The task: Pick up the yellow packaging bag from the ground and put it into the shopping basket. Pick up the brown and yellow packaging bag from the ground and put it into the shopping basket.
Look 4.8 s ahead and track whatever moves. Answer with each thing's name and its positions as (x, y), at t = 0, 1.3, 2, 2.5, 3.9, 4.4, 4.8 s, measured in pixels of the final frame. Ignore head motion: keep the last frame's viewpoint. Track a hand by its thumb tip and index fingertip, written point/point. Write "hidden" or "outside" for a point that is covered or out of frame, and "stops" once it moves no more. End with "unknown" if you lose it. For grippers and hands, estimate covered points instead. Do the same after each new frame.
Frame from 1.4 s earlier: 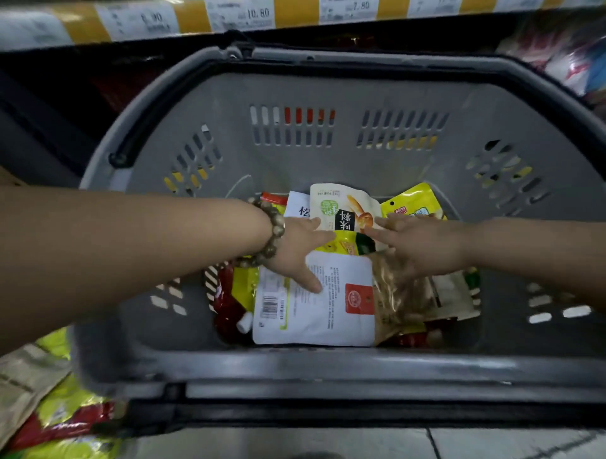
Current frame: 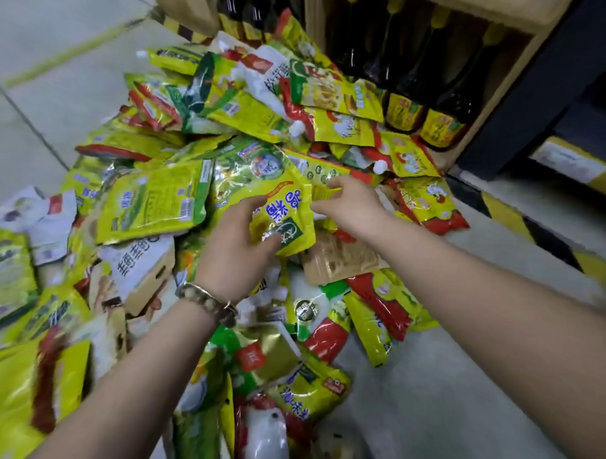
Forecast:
large yellow-green chicken seasoning pouch: (260, 189) (371, 185) (263, 265) (283, 245) outside outside outside
yellow bag with red ends: (322, 172) hidden (322, 193) (407, 184) outside outside outside
left hand: (278, 231)/(266, 194) (339, 200)/(339, 188) (247, 274)/(250, 268) (269, 256)/(268, 248) outside outside outside
right hand: (308, 202)/(326, 183) (365, 157)/(370, 124) (317, 193)/(330, 172) (427, 182)/(431, 173) outside outside outside

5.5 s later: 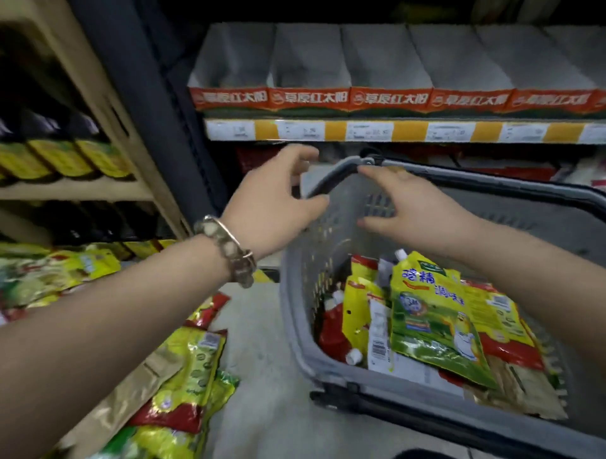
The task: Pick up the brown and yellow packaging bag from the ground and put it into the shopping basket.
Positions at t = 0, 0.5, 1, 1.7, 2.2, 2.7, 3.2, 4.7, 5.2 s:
brown paper pouch: (123, 397) (123, 397) (126, 384) (130, 402) (114, 431) (114, 425) (107, 436) hidden hidden
yellow and red bag with green badges: (185, 379) (185, 379) (185, 379) (189, 370) (192, 365) (158, 373) (141, 372) hidden hidden
small yellow bag with green edge: (189, 431) (189, 431) (189, 431) hidden hidden hidden (186, 391) (187, 250) (455, 191)
left hand: (337, 200)/(322, 155) (95, 307)/(74, 270) (102, 392)/(96, 370) (105, 399)/(101, 387) (114, 425)/(118, 413) (109, 412)/(107, 397) (105, 430)/(113, 408) unknown
right hand: (353, 222)/(352, 162) (136, 282)/(138, 243) (151, 376)/(162, 380) (156, 380)/(148, 365) (194, 365)/(204, 368) (145, 382)/(143, 371) (194, 380)/(186, 385) (197, 240)/(206, 239) (448, 177)/(443, 160)

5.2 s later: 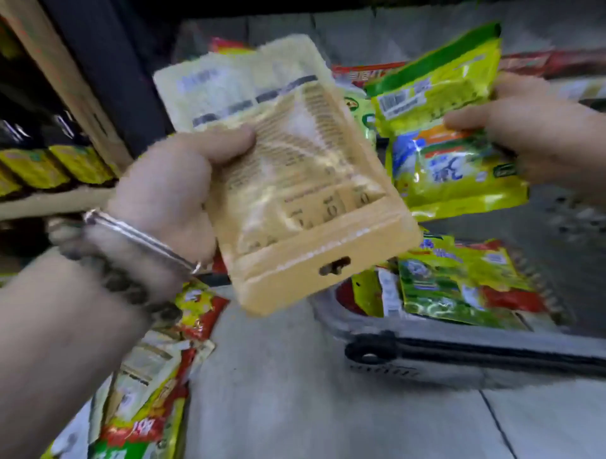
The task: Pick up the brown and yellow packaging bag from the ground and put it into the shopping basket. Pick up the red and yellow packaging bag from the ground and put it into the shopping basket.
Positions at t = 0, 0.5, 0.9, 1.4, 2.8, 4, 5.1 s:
brown paper pouch: hidden (362, 248) (373, 261) (383, 259) (35, 393) stops
yellow and red bag with green badges: hidden (353, 196) (344, 221) (330, 271) (330, 271) hidden hidden
small yellow bag with green edge: (445, 133) (469, 253) (460, 244) (457, 236) (458, 229) stops
red and yellow spouted pouch: (134, 304) (134, 304) (134, 304) (134, 304) (134, 304) (123, 343) (110, 393)
right hand: (437, 121)/(429, 107) (468, 244)/(487, 234) (429, 284)/(439, 245) (422, 248)/(428, 220) (154, 353)/(157, 334) (141, 309)/(131, 317) (192, 306)/(191, 303)

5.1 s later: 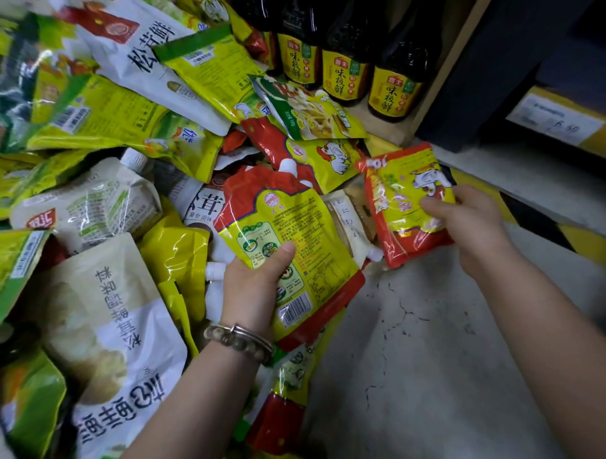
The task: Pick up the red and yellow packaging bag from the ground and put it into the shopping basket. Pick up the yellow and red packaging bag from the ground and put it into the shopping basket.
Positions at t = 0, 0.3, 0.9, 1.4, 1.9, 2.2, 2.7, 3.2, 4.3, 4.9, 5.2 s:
red and yellow spouted pouch: (289, 251) (274, 264) (166, 251) (167, 241) (216, 147) hidden hidden hidden outside hidden hidden
red and yellow 10g chicken bag: (409, 202) (344, 249) (251, 264) (258, 259) (447, 260) hidden hidden hidden hidden hidden hidden
beige spouted pouch: (352, 225) (347, 227) (338, 230) (355, 224) (566, 204) hidden hidden hidden hidden hidden hidden
left hand: (295, 242)/(284, 237) (297, 227)/(287, 231) (246, 268)/(216, 239) (241, 253)/(225, 231) (309, 203)/(311, 177) unknown
right hand: (418, 199)/(423, 193) (356, 250)/(364, 235) (349, 252)/(349, 254) (361, 238)/(371, 228) outside unknown

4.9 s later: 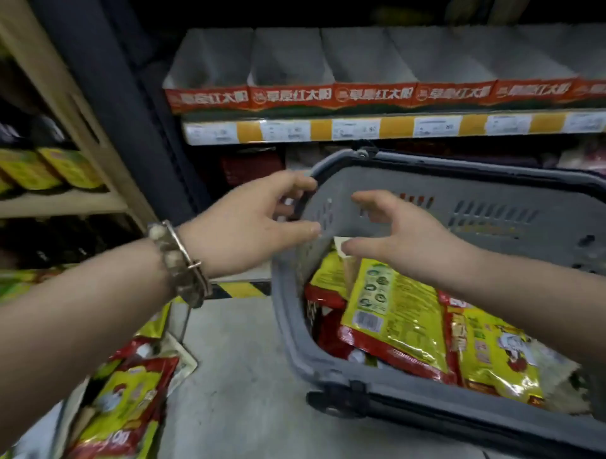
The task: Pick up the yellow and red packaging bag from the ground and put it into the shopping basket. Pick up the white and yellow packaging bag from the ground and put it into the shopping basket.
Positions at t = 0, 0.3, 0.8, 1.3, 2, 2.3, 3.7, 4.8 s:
yellow and green spouted pouch: (68, 319) (68, 319) (68, 319) (86, 309) (35, 394) (49, 395) hidden hidden
yellow and red spouted chicken pouch: (76, 348) (76, 348) (76, 348) (76, 348) (76, 348) (131, 333) (57, 449) outside
red and yellow 10g chicken bag: (123, 407) (123, 407) (123, 407) (123, 407) (123, 407) (123, 407) hidden (126, 354)
left hand: (330, 232)/(328, 187) (123, 297)/(117, 243) (77, 398)/(60, 365) (84, 377)/(79, 361) (0, 394)/(60, 380) (52, 418)/(69, 397) outside/(58, 446) outside
right hand: (335, 244)/(344, 190) (141, 284)/(156, 233) (125, 365)/(137, 336) (106, 324)/(99, 304) (129, 381)/(90, 377) (168, 337)/(156, 324) (89, 413)/(101, 396) (141, 361)/(142, 337)

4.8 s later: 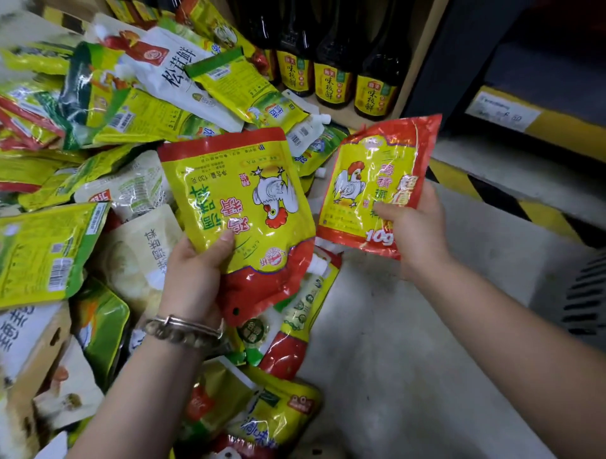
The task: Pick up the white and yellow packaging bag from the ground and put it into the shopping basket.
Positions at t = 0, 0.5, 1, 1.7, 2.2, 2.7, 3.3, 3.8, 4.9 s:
yellow and red spouted chicken pouch: (244, 218) outside hidden outside outside outside outside hidden hidden
red and yellow 10g chicken bag: (377, 187) outside hidden outside outside outside outside hidden hidden
white and beige mushroom seasoning pouch: (142, 260) hidden hidden hidden hidden hidden hidden hidden (153, 284)
left hand: (234, 230)/(231, 218) (252, 9)/(225, 19) unknown
right hand: (370, 204)/(387, 175) outside unknown

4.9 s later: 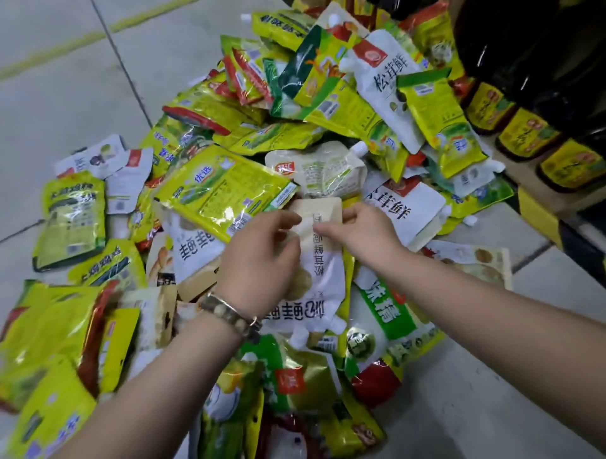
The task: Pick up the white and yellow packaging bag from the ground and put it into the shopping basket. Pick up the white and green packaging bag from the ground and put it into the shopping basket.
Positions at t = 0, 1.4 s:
white and beige mushroom seasoning pouch: (308, 265) (184, 257)
large yellow bag with green base: (225, 189) (257, 187)
left hand: (293, 234)/(299, 217) (174, 250)/(178, 230)
right hand: (310, 224)/(330, 222) (249, 160)/(267, 153)

